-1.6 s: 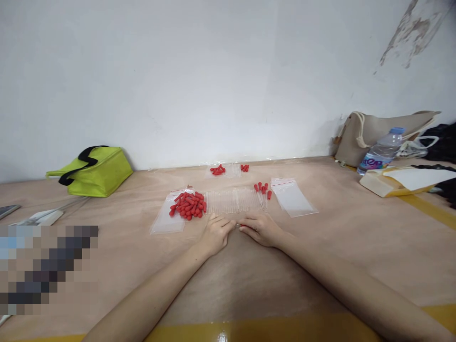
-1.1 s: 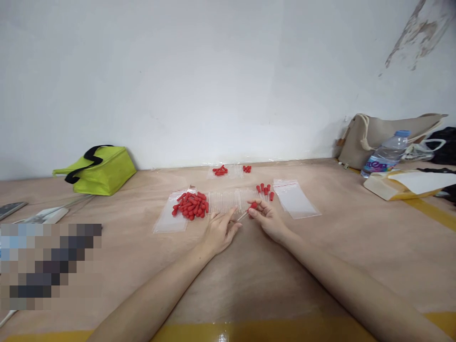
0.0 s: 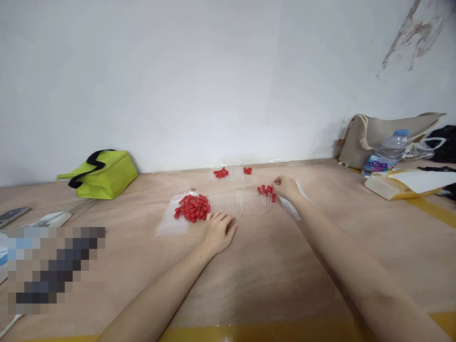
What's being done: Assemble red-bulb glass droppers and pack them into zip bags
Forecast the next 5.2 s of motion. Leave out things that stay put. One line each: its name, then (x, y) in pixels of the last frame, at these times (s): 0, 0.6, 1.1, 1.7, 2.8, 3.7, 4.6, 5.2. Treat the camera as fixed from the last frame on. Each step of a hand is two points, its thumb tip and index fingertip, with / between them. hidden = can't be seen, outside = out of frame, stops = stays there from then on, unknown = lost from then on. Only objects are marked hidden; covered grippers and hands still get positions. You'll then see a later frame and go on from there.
red rubber bulb: (274, 198) (275, 193) (261, 212) (257, 219) (252, 218) (252, 223) (251, 228) (267, 179)
clear glass dropper tube: hidden hidden hidden hidden (240, 220) (241, 224) (241, 229) (271, 190)
left hand: (236, 225)/(236, 221) (236, 225)/(237, 222) (230, 208)/(228, 209) (243, 200)/(240, 201) (228, 222)/(234, 221) (231, 227)/(237, 226) (235, 232)/(238, 231) (241, 230)/(244, 220)
right hand: (273, 185)/(273, 185) (276, 194)/(276, 191) (260, 219)/(256, 211) (259, 221)/(262, 221) (251, 223)/(250, 221) (251, 224)/(248, 226) (249, 232)/(246, 231) (264, 186)/(264, 181)

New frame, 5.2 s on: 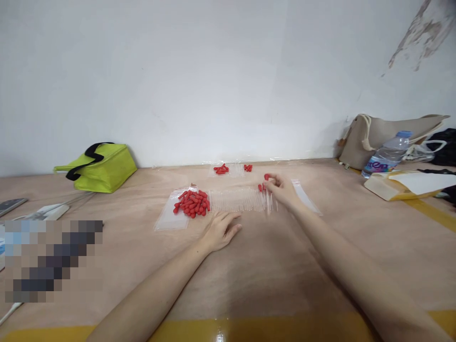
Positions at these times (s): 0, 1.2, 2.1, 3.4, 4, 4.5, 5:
red rubber bulb: (268, 177) (273, 185) stops
clear glass dropper tube: hidden hidden (258, 188) (243, 219) (243, 224) stops
left hand: (240, 227)/(244, 217) (238, 226)/(239, 225) (204, 203)/(202, 204) (234, 220)/(235, 221) (236, 225)/(238, 226) (239, 229)/(240, 231) (239, 229)/(240, 229)
right hand: (264, 184)/(264, 179) (273, 198)/(275, 201) (265, 197)/(264, 196) (253, 222)/(247, 222) (252, 225)/(246, 228) (251, 227)/(246, 229) (248, 227)/(244, 229)

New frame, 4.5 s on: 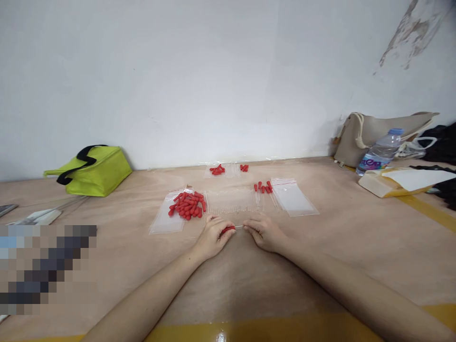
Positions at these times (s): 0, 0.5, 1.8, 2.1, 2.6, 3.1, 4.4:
red rubber bulb: (229, 228) (228, 228) (265, 185) stops
clear glass dropper tube: (239, 227) (239, 226) (267, 194) hidden hidden hidden hidden
left hand: (235, 230)/(236, 232) (235, 229)/(236, 230) (230, 225)/(232, 222) (230, 225)/(232, 222) (220, 215)/(219, 210) (207, 206)/(202, 204) (232, 222)/(229, 219)
right hand: (247, 227)/(242, 230) (244, 227)/(241, 229) (261, 192)/(265, 192) (266, 195)/(266, 194) (266, 196)/(268, 199) (264, 194)/(268, 199) (251, 222)/(245, 222)

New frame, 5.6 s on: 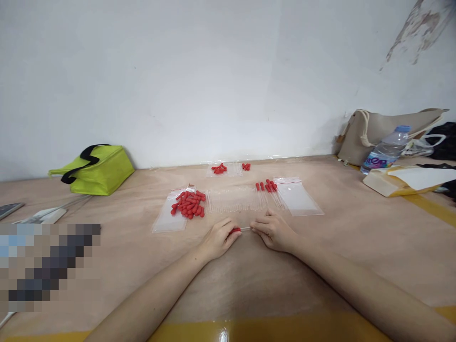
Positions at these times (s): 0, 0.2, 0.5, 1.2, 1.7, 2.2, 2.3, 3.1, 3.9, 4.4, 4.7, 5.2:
red rubber bulb: (236, 230) (235, 231) (235, 231) (271, 187) hidden hidden hidden hidden hidden hidden hidden hidden
clear glass dropper tube: (246, 229) (244, 230) (244, 228) (273, 194) hidden hidden hidden hidden hidden hidden hidden hidden
red rubber bulb: hidden hidden hidden hidden hidden hidden hidden hidden (228, 216) (227, 218) (228, 224) (226, 228)
clear glass dropper tube: hidden hidden hidden hidden hidden hidden hidden (250, 208) (245, 212) (241, 218) (241, 224) (239, 226)
left hand: (239, 232)/(240, 234) (240, 233)/(240, 236) (240, 234)/(237, 235) (233, 226)/(236, 222) (233, 226)/(236, 223) (230, 222)/(231, 219) (218, 211)/(216, 211) (207, 199)/(203, 196) (226, 217)/(225, 216) (230, 222)/(231, 217) (233, 227)/(235, 226) (235, 230)/(236, 229)
right hand: (256, 228)/(253, 231) (255, 229)/(252, 233) (254, 227)/(250, 229) (271, 191)/(270, 191) (268, 193)/(268, 193) (263, 194)/(266, 196) (264, 192)/(268, 195) (259, 212)/(259, 214) (257, 216)/(248, 212) (251, 220)/(245, 220) (249, 224)/(242, 225) (247, 226)/(241, 228)

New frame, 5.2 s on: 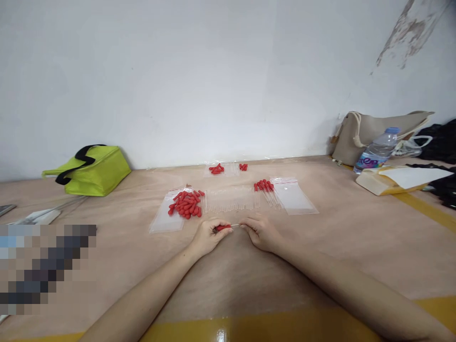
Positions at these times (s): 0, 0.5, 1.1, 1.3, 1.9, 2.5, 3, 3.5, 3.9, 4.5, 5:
red rubber bulb: (224, 227) (223, 226) (255, 179) (264, 178) hidden hidden hidden hidden hidden hidden hidden
clear glass dropper tube: (237, 225) (234, 225) (262, 187) (268, 188) hidden hidden hidden hidden hidden hidden hidden
red rubber bulb: hidden hidden hidden hidden hidden hidden hidden hidden (207, 196) (222, 220) (224, 223)
clear glass dropper tube: hidden hidden hidden hidden hidden hidden (250, 196) (240, 218) (239, 220) (240, 214) (235, 223)
left hand: (232, 229)/(233, 228) (231, 229)/(231, 227) (228, 227)/(229, 210) (228, 227)/(232, 215) (228, 227)/(231, 221) (228, 227)/(232, 222) (205, 202)/(206, 202) (202, 194)/(203, 196) (209, 199)/(212, 197) (225, 222)/(225, 216) (228, 225)/(230, 225)
right hand: (244, 225)/(238, 227) (240, 227)/(235, 228) (264, 192)/(262, 195) (269, 190)/(268, 191) (270, 194)/(268, 191) (262, 197)/(263, 198) (257, 200)/(258, 200) (250, 221)/(252, 221) (248, 222)/(251, 222) (250, 219)/(240, 214) (245, 225)/(238, 225)

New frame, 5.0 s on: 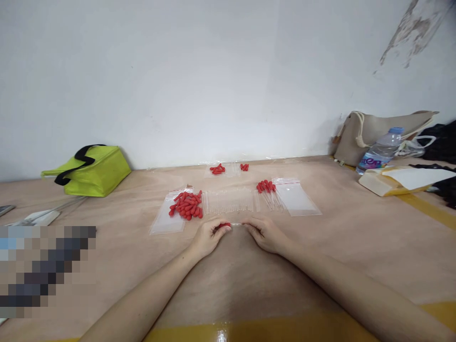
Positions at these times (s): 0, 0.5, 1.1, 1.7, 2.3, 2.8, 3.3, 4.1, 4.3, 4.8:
red rubber bulb: (226, 224) (227, 233) (226, 230) (265, 187) hidden hidden hidden hidden hidden hidden
clear glass dropper tube: (237, 224) (238, 231) (237, 229) (269, 194) hidden hidden hidden hidden hidden hidden
red rubber bulb: hidden hidden hidden hidden hidden hidden (213, 207) (230, 223) stops
clear glass dropper tube: hidden hidden hidden hidden hidden hidden (256, 189) (245, 220) (242, 222) (241, 224)
left hand: (230, 226)/(232, 227) (233, 235)/(234, 235) (233, 233)/(233, 233) (231, 231)/(232, 224) (231, 231)/(233, 228) (202, 211)/(195, 212) (210, 211)/(207, 212) (232, 225)/(234, 225) stops
right hand: (247, 226)/(240, 226) (247, 230)/(242, 231) (242, 229)/(239, 231) (265, 192)/(265, 191) (258, 197)/(261, 201) (257, 198)/(260, 202) (260, 198)/(261, 199) (253, 224)/(247, 224) (251, 227)/(246, 226) (251, 229)/(245, 227)

